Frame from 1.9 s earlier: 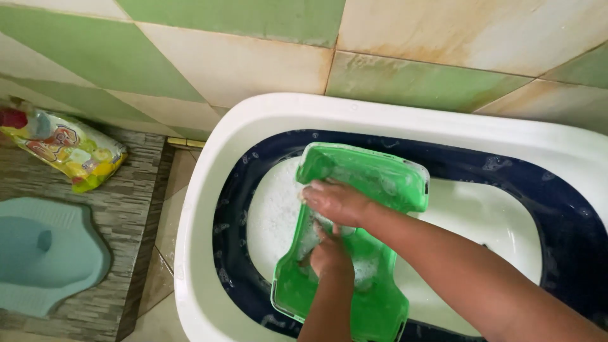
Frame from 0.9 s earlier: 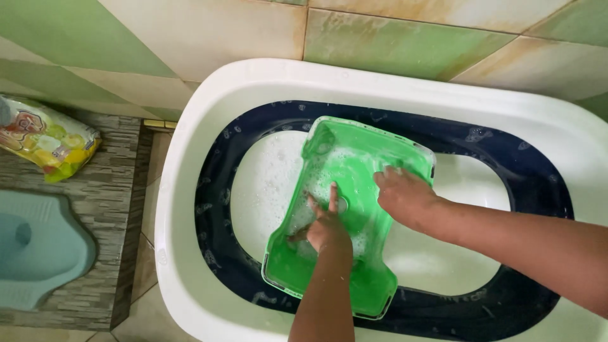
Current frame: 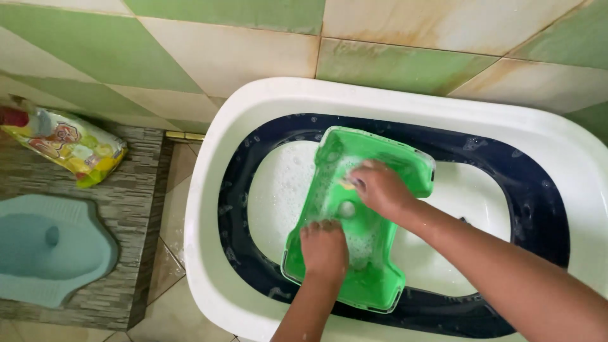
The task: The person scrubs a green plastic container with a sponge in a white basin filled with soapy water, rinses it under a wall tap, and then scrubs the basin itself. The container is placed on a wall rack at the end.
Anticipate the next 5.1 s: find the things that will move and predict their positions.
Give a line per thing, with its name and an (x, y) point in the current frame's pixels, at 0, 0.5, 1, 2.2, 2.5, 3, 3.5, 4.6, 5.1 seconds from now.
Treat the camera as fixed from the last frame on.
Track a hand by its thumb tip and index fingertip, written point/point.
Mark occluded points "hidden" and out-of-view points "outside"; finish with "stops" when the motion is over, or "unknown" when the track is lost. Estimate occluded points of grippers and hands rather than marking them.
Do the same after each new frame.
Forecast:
green plastic stool: (357, 219) (349, 217) (359, 218) (365, 214) (380, 215) (404, 251) (428, 215) (409, 189) (388, 196)
yellow sponge: (350, 183) (300, 221) (332, 193) (384, 253) (399, 269) (503, 220) (480, 248) stops
left hand: (329, 239)/(331, 230) (288, 239)/(284, 225) (291, 241)/(280, 215) (360, 268)/(341, 264) (360, 294)/(363, 291) (391, 238)/(372, 226) (319, 176)/(315, 206) (278, 207)/(301, 217) (255, 204)/(291, 203)
right hand: (360, 184)/(356, 186) (311, 219)/(300, 217) (333, 211)/(327, 194) (377, 241)/(376, 242) (404, 265)/(405, 257) (505, 202)/(494, 188) unknown

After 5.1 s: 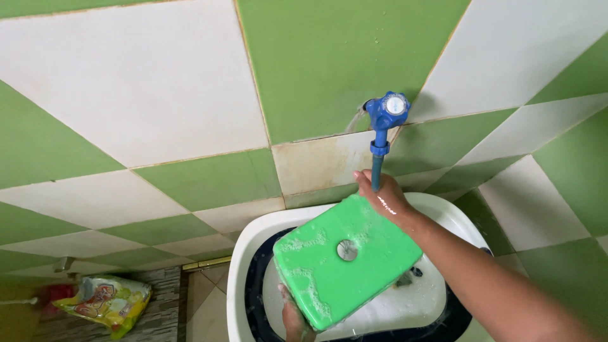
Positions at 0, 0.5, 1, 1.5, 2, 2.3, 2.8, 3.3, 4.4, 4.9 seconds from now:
green plastic stool: (347, 261) (358, 238) (411, 224) (429, 236) (422, 226) (392, 227) (329, 246) (331, 249) (313, 264) (309, 265)
yellow sponge: (403, 280) (403, 280) (403, 280) (403, 280) (403, 280) (403, 280) (403, 280) (403, 280) (370, 274) (344, 263)
left hand: (279, 286)/(298, 282) (298, 287)/(315, 282) (366, 206)/(340, 198) (371, 178)/(366, 186) (346, 198)/(352, 218) (308, 223)/(316, 239) (286, 268)/(302, 280) (286, 284)/(308, 290) (292, 267)/(297, 270) (293, 273)/(302, 290)
right hand: (355, 174)/(365, 191) (402, 182)/(403, 203) (468, 197)/(456, 222) (504, 213)/(480, 242) (466, 209)/(447, 229) (438, 203)/(423, 217) (365, 200)/(361, 199) (348, 213)/(348, 219) (379, 272)/(378, 268) (352, 256)/(351, 242)

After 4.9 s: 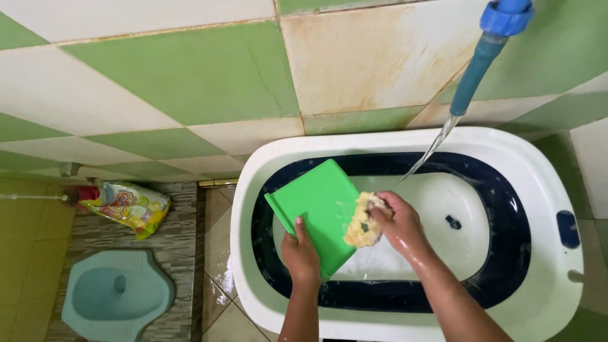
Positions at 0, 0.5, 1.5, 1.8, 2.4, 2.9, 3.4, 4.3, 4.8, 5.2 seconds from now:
green plastic stool: (318, 215) (317, 215) (316, 212) (319, 213) (319, 212) (324, 209) (332, 219) (342, 222) (338, 214) (345, 207)
yellow sponge: (364, 219) (357, 206) (352, 212) (347, 231) (363, 204) (345, 239) (327, 211) (342, 173) (365, 173) (389, 180)
left hand: (297, 221)/(306, 242) (292, 221)/(304, 236) (291, 225)/(308, 240) (293, 225)/(309, 239) (294, 227)/(311, 242) (296, 225)/(314, 240) (318, 236)/(323, 237) (338, 239)/(328, 224) (326, 227)/(326, 219) (328, 221)/(325, 210)
right hand: (375, 211)/(376, 192) (363, 224)/(354, 210) (366, 227)/(351, 208) (367, 236)/(352, 214) (371, 216)/(369, 203) (357, 238)/(350, 231) (336, 212)/(326, 204) (344, 177)/(336, 176) (372, 186)/(361, 179) (396, 190)/(386, 179)

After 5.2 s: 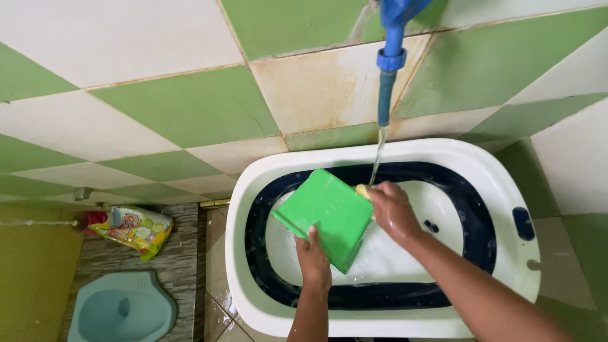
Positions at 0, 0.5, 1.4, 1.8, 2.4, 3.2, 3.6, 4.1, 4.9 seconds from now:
green plastic stool: (325, 217) (355, 200) (331, 216) (309, 209) (383, 192) (379, 195) (362, 205) (308, 199) (326, 204)
yellow sponge: (364, 192) hidden hidden (395, 195) stops
left hand: (310, 229)/(308, 220) (328, 207)/(328, 197) (255, 262)/(275, 259) (262, 265)/(267, 249) (364, 158)/(356, 168) (398, 132)/(388, 139) (329, 150)/(323, 131) (252, 209)/(234, 187) (254, 174)/(259, 174)
right hand: (370, 201)/(361, 191) (376, 165)/(364, 176) (388, 154)/(378, 166) (350, 139)/(348, 148) (401, 132)/(399, 131) (408, 169)/(406, 156) (432, 170)/(427, 165) (375, 175)/(376, 168) (372, 174)/(380, 164)

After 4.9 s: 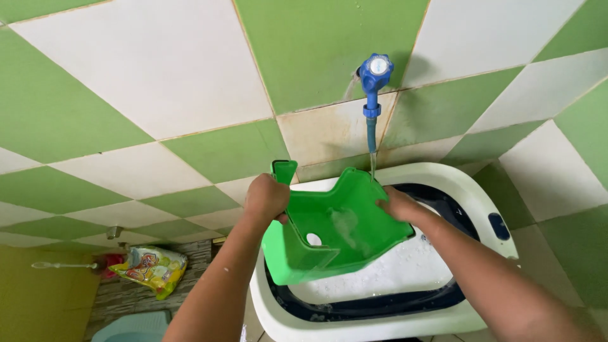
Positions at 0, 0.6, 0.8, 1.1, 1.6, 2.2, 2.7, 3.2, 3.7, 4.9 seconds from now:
green plastic stool: (337, 226) (388, 212) (420, 191) (466, 180) (413, 205) (332, 196) (314, 190) (388, 204) (406, 202) (377, 223)
left hand: (282, 200)/(285, 200) (325, 224)/(316, 221) (354, 200)/(350, 208) (385, 164)/(374, 169) (349, 187)/(347, 187) (310, 200)/(311, 201) (311, 229)/(315, 242) (340, 194)/(338, 192) (371, 166)/(374, 160) (332, 197)/(337, 186)
right hand: (375, 202)/(382, 193) (429, 173)/(446, 175) (459, 158)/(475, 157) (513, 141)/(534, 142) (468, 182)/(472, 176) (351, 171)/(344, 170) (367, 174)/(356, 179) (413, 179)/(406, 177) (370, 195)/(370, 187) (360, 181)/(356, 185)

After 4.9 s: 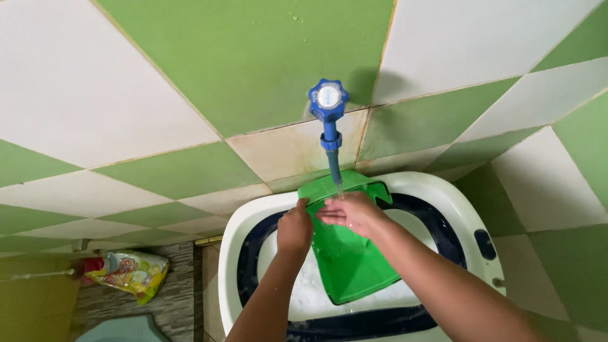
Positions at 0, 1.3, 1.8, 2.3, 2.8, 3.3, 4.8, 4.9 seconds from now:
green plastic stool: (351, 242) (434, 204) (436, 236) (404, 265) (325, 235) (260, 243) (318, 237) (335, 232)
left hand: (299, 216)/(305, 202) (366, 201)/(352, 200) (351, 189)/(347, 200) (326, 225)/(319, 235) (278, 225)/(264, 200) (267, 241)/(252, 190) (255, 238)/(246, 204) (265, 236)/(251, 210)
right hand: (328, 199)/(325, 202) (532, 199)/(498, 172) (493, 151)/(471, 140) (440, 183)/(429, 173) (373, 200)/(379, 185) (317, 195)/(327, 205) (377, 203)/(384, 199) (392, 186)/(399, 182)

